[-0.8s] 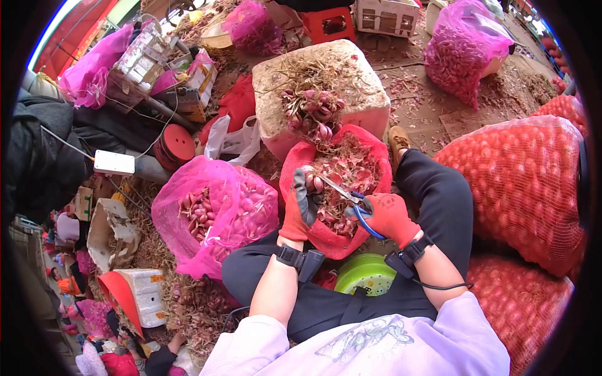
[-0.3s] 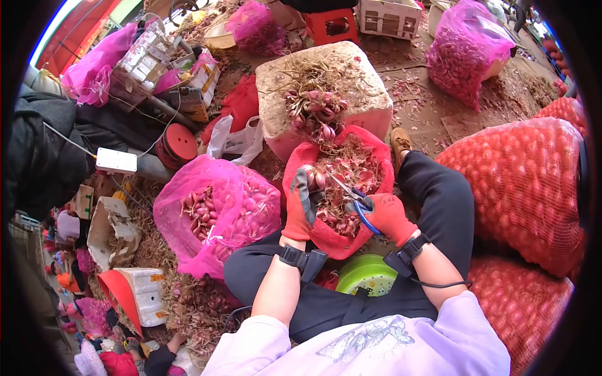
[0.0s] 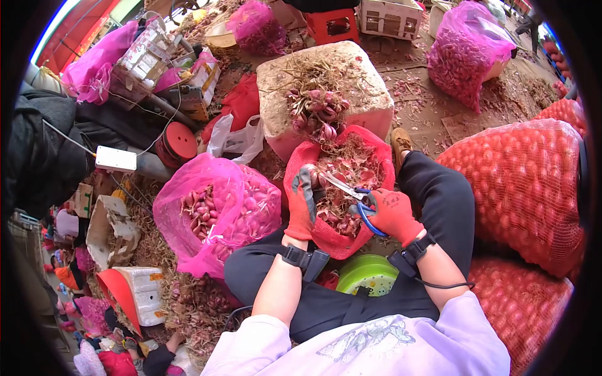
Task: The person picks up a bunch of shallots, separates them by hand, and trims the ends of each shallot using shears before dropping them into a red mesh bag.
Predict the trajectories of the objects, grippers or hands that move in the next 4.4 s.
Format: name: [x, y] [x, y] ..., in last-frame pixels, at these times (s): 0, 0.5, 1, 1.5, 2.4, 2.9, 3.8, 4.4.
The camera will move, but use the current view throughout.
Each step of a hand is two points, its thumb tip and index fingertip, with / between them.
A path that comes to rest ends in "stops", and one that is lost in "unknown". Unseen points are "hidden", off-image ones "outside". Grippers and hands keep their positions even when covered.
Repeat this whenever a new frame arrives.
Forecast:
blue-handled shears: [357, 196] [358, 197] [358, 197] [363, 182] [358, 178] [373, 164] [356, 180] [348, 185]
small cluster of shallots: [318, 180] [319, 179] [318, 182] [339, 192] [339, 191] [327, 193] [335, 196] [336, 193]
left hand: [303, 174]/[312, 173] [303, 171]/[320, 173] [305, 171]/[322, 178] [325, 181]/[332, 177] [344, 190]/[338, 174] [326, 184]/[328, 180] [343, 202]/[336, 184] [330, 188]/[335, 189]
right hand: [356, 213]/[374, 202] [353, 216]/[366, 207] [353, 211]/[366, 207] [354, 200]/[349, 198] [352, 192]/[346, 187] [368, 172]/[361, 175] [350, 193]/[347, 190] [343, 199]/[344, 192]

